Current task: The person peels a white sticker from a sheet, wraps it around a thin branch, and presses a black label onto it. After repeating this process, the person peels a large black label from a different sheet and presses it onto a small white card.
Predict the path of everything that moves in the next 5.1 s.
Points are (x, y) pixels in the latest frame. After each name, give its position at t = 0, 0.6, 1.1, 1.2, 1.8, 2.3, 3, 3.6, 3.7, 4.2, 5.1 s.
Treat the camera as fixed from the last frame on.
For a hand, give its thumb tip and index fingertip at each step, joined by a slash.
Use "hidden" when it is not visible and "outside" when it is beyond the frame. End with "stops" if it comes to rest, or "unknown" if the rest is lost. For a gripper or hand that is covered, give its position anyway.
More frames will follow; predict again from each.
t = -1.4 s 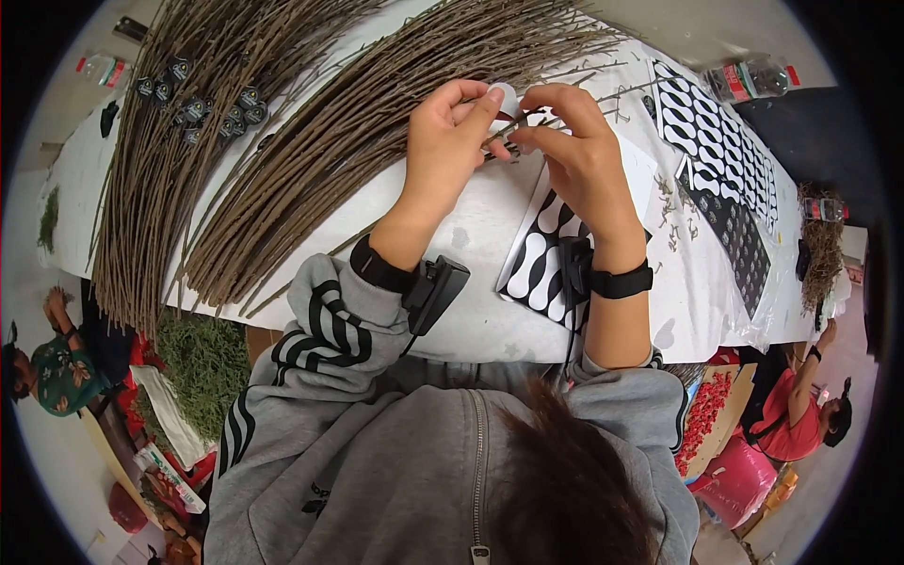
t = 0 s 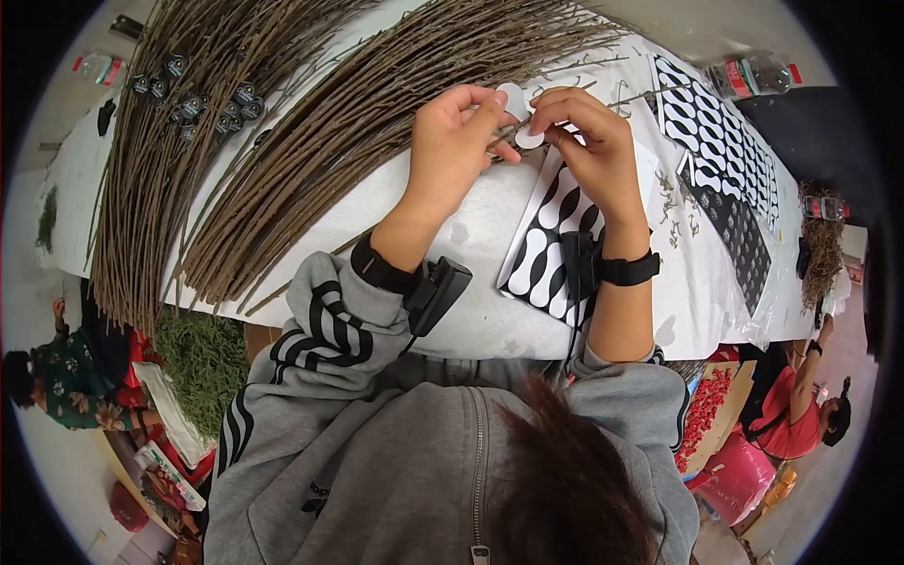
thin brown branch: (497, 140) (498, 145) (498, 162) (499, 162) (498, 163) (498, 164) (498, 165) (498, 165) (499, 165) (499, 163) (479, 111)
left hand: (504, 96)/(506, 101) (498, 95)/(504, 104) (494, 100)/(510, 112) (494, 99)/(510, 112) (497, 99)/(514, 113) (498, 100)/(514, 113) (496, 105)/(514, 115) (497, 106)/(513, 115) (498, 105)/(513, 116) (503, 106)/(519, 119) (495, 108)/(483, 73)
right hand: (549, 135)/(542, 127) (542, 112)/(539, 105) (535, 107)/(532, 100) stops

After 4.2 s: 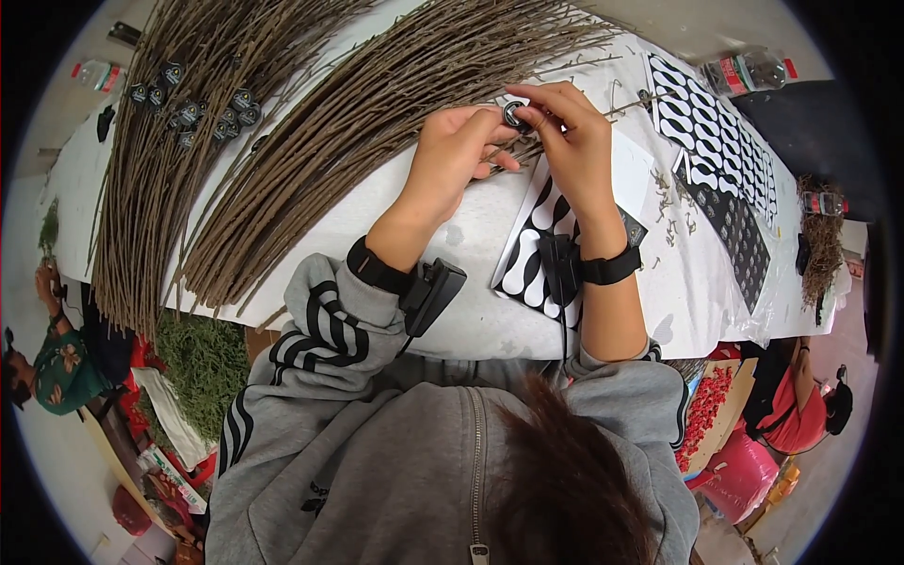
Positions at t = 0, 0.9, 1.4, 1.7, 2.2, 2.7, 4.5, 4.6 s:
thin brown branch: (494, 165) (473, 114) (479, 119) (484, 112) (319, 98) (134, 110) hidden hidden
black-and-white sticker label: (516, 114) (522, 104) (523, 118) (523, 114) (413, 93) (175, 72) hidden hidden
left hand: (497, 109)/(514, 120) (489, 110)/(476, 76) (494, 113)/(488, 86) (493, 110)/(486, 84) (345, 98)/(333, 65) (159, 74)/(155, 64) unknown
right hand: (525, 110)/(516, 86) (566, 88)/(560, 79) (522, 101)/(514, 101) (524, 100)/(513, 99) (570, 91)/(562, 71) (567, 86)/(560, 68) unknown

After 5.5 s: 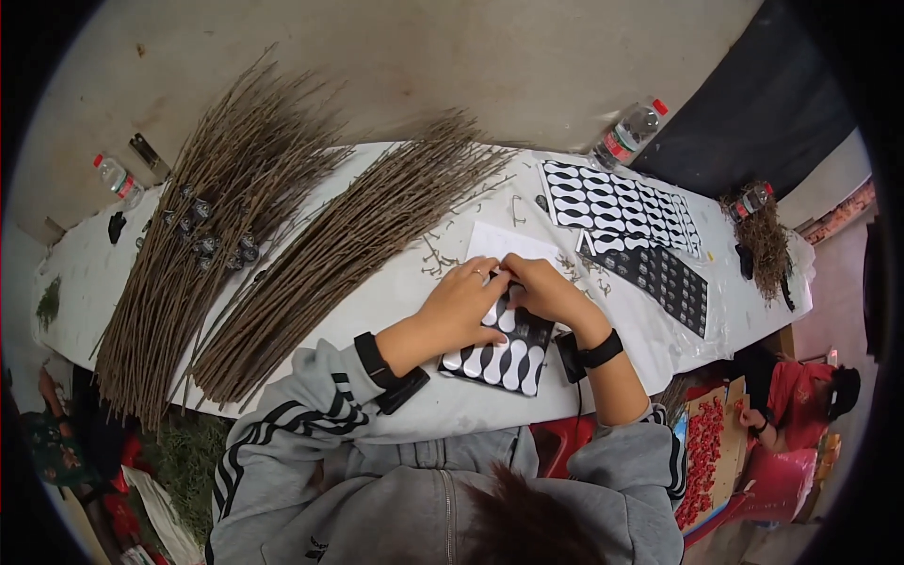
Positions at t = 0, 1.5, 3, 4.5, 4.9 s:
black-and-white sticker label: hidden (511, 303) (540, 258) (483, 198) (507, 179)
small black sheet of white stickers: (501, 343) (493, 322) (484, 322) stops
left hand: (499, 320)/(510, 278) (502, 330)/(502, 301) outside (357, 228)/(347, 218) (385, 203)/(394, 212)
right hand: (509, 301)/(508, 273) (519, 314)/(517, 305) (556, 255)/(550, 258) (508, 205)/(503, 199) (525, 194)/(530, 179)

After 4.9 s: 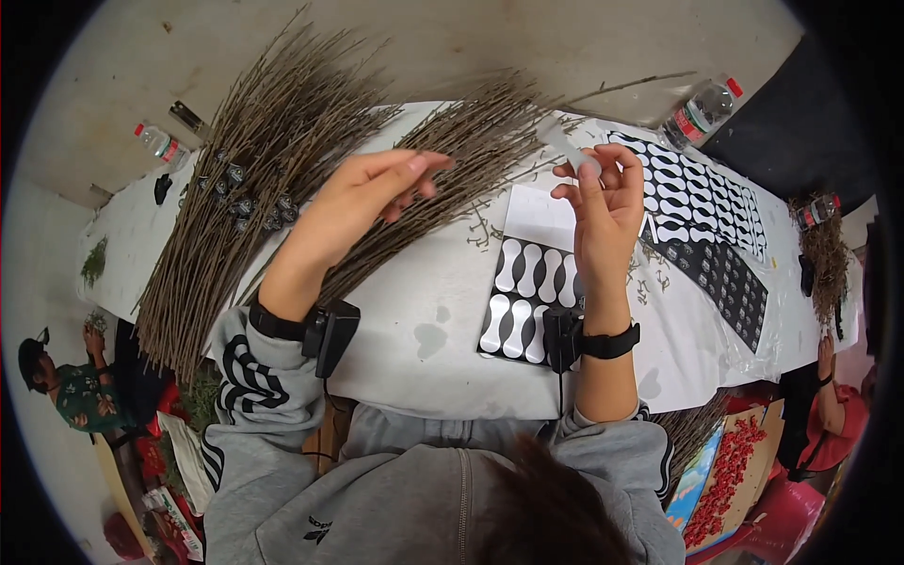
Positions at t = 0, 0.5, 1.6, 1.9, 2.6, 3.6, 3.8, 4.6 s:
thin brown branch: (438, 162) (473, 216) (472, 222) (469, 223) (470, 224) (481, 241) stops
black-and-white sticker label: (568, 147) (666, 153) (486, 190) (483, 191) (488, 195) (505, 216) (508, 219) (503, 213)
left hand: (422, 166)/(435, 176) (481, 181)/(496, 176) (458, 185)/(470, 186) (462, 186)/(468, 192) (464, 189)/(464, 186) (485, 207)/(485, 205) (486, 210)/(489, 209) (471, 207)/(495, 213)
right hand: (583, 166)/(590, 149) (655, 182)/(634, 161) (501, 203)/(503, 188) (499, 203)/(504, 189) (502, 211)/(505, 199) (538, 221)/(524, 214) (537, 224)/(527, 217) (512, 211)/(520, 205)

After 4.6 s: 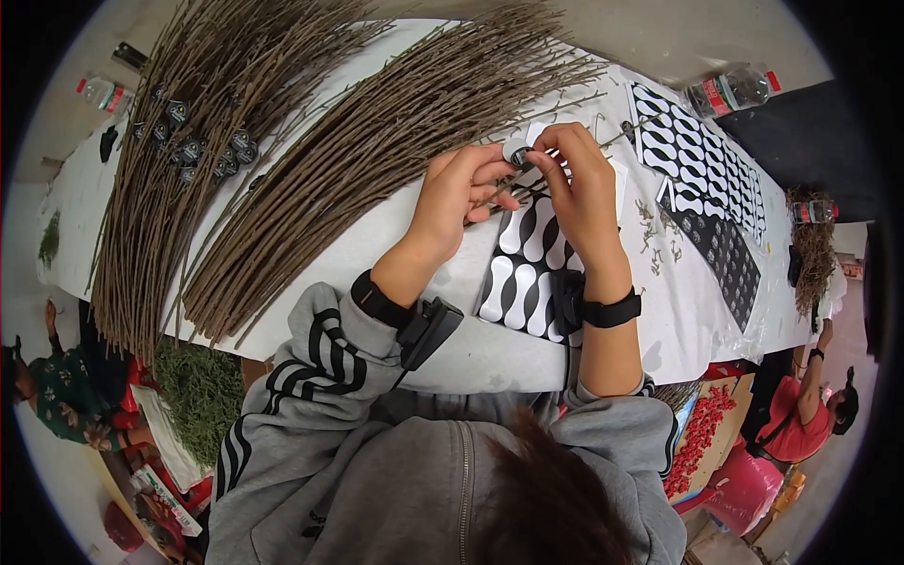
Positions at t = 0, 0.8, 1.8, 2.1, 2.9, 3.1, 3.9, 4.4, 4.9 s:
thin brown branch: (494, 195) (494, 203) (493, 208) (494, 209) (494, 210) (493, 210) (496, 213) (470, 166) (481, 160)
left hand: (482, 146)/(508, 155) (484, 146)/(503, 160) (488, 148)/(511, 158) (489, 147)/(509, 157) (491, 151)/(516, 159) (492, 150)/(517, 159) (500, 153)/(519, 164) (485, 164)/(492, 120) (476, 161)/(491, 125)
right hand: (532, 155)/(543, 151) (532, 151)/(542, 149) (529, 148)/(539, 145) (529, 148)/(538, 147) (532, 150)/(534, 141) (532, 150)/(534, 140) (527, 151)/(528, 131) (583, 132)/(568, 140) (522, 146)/(512, 187)

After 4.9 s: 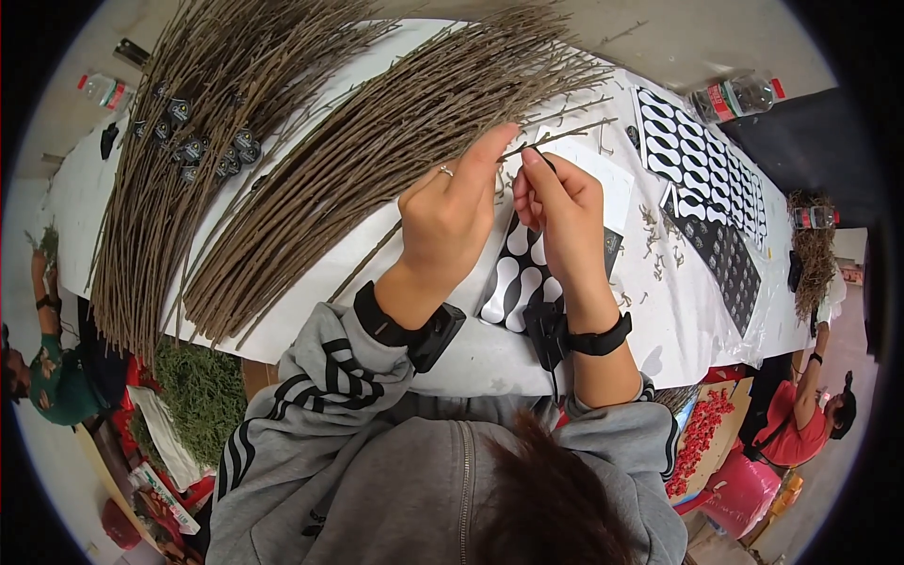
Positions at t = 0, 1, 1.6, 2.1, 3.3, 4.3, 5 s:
thin brown branch: (487, 164) (370, 143) (198, 139) hidden hidden hidden hidden
black-and-white sticker label: (544, 162) (461, 140) (238, 123) hidden hidden hidden hidden
black-and-white sticker label: hidden hidden hidden (586, 252) (592, 254) (658, 242) (642, 204)
small black sheet of white stickers: (540, 271) (540, 271) (540, 271) (540, 271) (561, 272) (577, 281) (577, 281)
left hand: (482, 165)/(499, 130) (383, 141)/(396, 123) (219, 124)/(216, 113) (210, 133)/(206, 128) (571, 292)/(578, 274) (396, 133)/(407, 111) (346, 127)/(339, 113)
right hand: (530, 151)/(518, 192) (567, 158)/(545, 164) (570, 151)/(562, 144) (602, 203)/(602, 186) (601, 297)/(606, 284) (686, 252)/(676, 243) (670, 205)/(662, 199)

